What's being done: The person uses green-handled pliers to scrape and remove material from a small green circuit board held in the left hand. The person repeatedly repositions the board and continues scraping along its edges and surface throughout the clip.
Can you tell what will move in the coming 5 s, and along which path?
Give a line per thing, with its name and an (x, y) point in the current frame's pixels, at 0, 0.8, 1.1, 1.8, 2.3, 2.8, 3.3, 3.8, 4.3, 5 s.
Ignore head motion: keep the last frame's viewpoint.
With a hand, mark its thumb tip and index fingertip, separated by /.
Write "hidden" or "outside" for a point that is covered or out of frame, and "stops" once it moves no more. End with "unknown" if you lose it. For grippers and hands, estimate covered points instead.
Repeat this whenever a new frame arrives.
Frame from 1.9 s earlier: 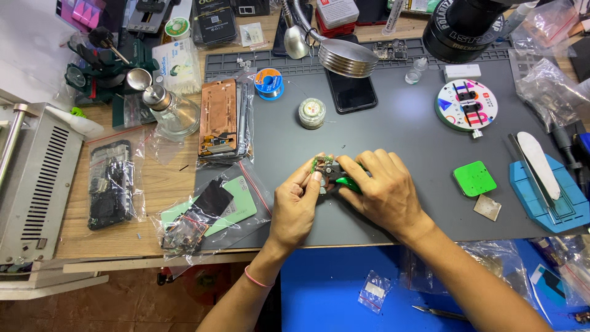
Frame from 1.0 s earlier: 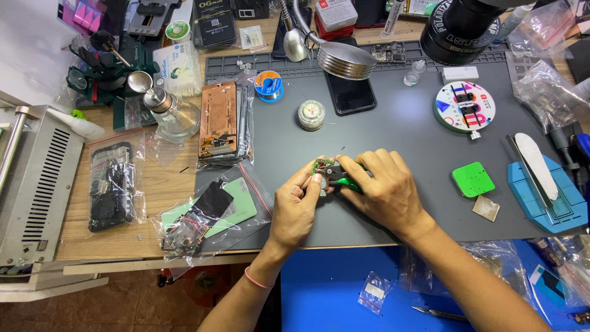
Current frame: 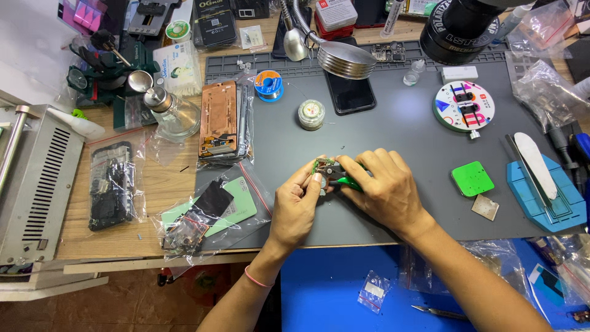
green-handled pliers: (345, 176) (346, 176) (347, 176) (349, 175) (348, 174) (349, 174) (350, 173) (358, 177) (376, 166) (347, 177)
left hand: (321, 172)/(327, 154) (320, 174)/(327, 155) (320, 174)/(328, 155) (321, 177)/(328, 159) (321, 175)/(329, 157) (321, 175)/(328, 157) (320, 175)/(330, 159) (316, 176)/(315, 157) (318, 175)/(323, 161) (320, 173)/(323, 153)
right hand: (338, 177)/(343, 162) (337, 176)/(344, 161) (339, 174)/(345, 161) (340, 174)/(346, 161) (342, 173)/(345, 160) (341, 174)/(343, 158) (341, 171)/(344, 157) (347, 177)/(349, 160) (369, 173)/(364, 151) (345, 176)/(344, 162)

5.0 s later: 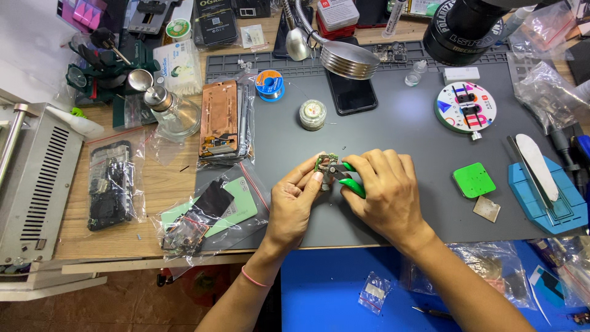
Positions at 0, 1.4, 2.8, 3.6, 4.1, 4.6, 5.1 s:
small green circuit board: (325, 171) (326, 172) (327, 172) (322, 178) (317, 175) (331, 175) (338, 176)
green-handled pliers: (348, 178) (340, 179) (341, 179) (339, 183) (346, 171) (357, 169) (369, 171)
left hand: (321, 173)/(324, 154) (324, 176)/(325, 154) (324, 176)/(326, 153) (317, 169)/(321, 158) (308, 165)/(315, 155) (312, 174)/(317, 156) (322, 173)/(325, 172)
right hand: (346, 176)/(346, 163) (337, 180)/(343, 166) (340, 182)/(345, 172) (337, 184)/(346, 181) (332, 181)/(333, 158) (346, 180)/(342, 154) (351, 175)/(340, 151)

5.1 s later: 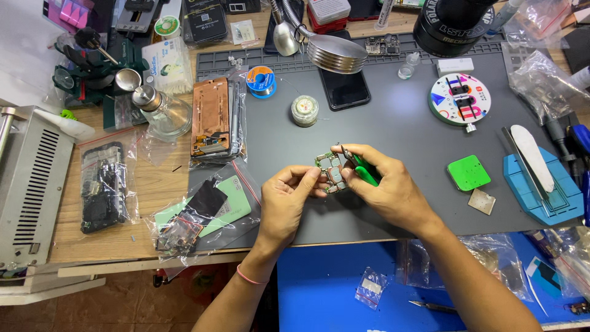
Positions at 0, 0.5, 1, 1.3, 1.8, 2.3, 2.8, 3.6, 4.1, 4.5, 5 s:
small green circuit board: (331, 172) (330, 172) (337, 168) (333, 171) (312, 158) (312, 159) (319, 165) (289, 154) stops
green-handled pliers: (361, 167) (358, 164) (368, 157) (361, 161) (339, 170) (340, 169) (351, 149) (339, 173) (334, 175) stops
left hand: (315, 170)/(318, 168) (314, 169)/(318, 168) (310, 170)/(308, 147) (313, 169)/(321, 151) (301, 165)/(302, 149) (302, 166)/(300, 149) (304, 166)/(306, 156) (297, 160)/(293, 147) (301, 162)/(289, 145) (302, 163)/(299, 143) (303, 165)/(299, 144)
right hand: (343, 171)/(331, 147) (342, 170)/(330, 144) (349, 163)/(335, 139) (343, 165)/(327, 144) (333, 175)/(339, 153) (328, 175)/(332, 152) (345, 163)/(335, 140) (333, 178)/(327, 153) (326, 177)/(326, 161) stops

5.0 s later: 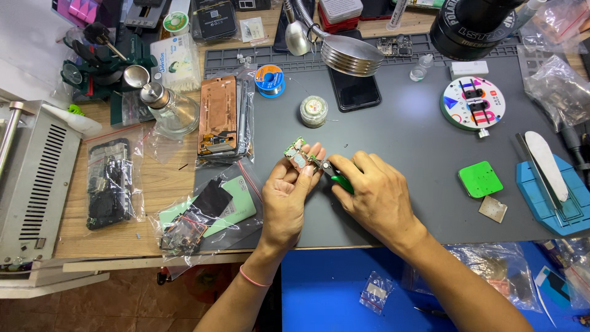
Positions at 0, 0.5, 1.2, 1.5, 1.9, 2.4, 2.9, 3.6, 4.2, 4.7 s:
left hand: (312, 167)/(308, 146) (312, 167)/(309, 146) (316, 169)/(309, 150) (316, 169)/(307, 151) (315, 169)/(308, 153) (317, 169)/(309, 154) (321, 172)/(315, 155) stops
right hand: (333, 178)/(335, 166) (335, 180)/(336, 166) (335, 183)/(334, 166) (334, 183)/(334, 165) (332, 185)/(331, 165) (336, 187)/(334, 169) (345, 189)/(336, 168) (334, 186)/(338, 172) (335, 186)/(337, 172) (344, 190)/(335, 173)

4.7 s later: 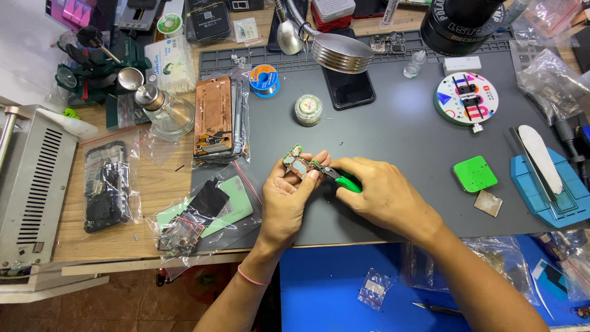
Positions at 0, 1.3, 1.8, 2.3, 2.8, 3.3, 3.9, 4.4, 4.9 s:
right hand: (340, 187)/(330, 170) (339, 188)/(335, 164) (341, 187)/(347, 164) (328, 181)/(337, 161) stops

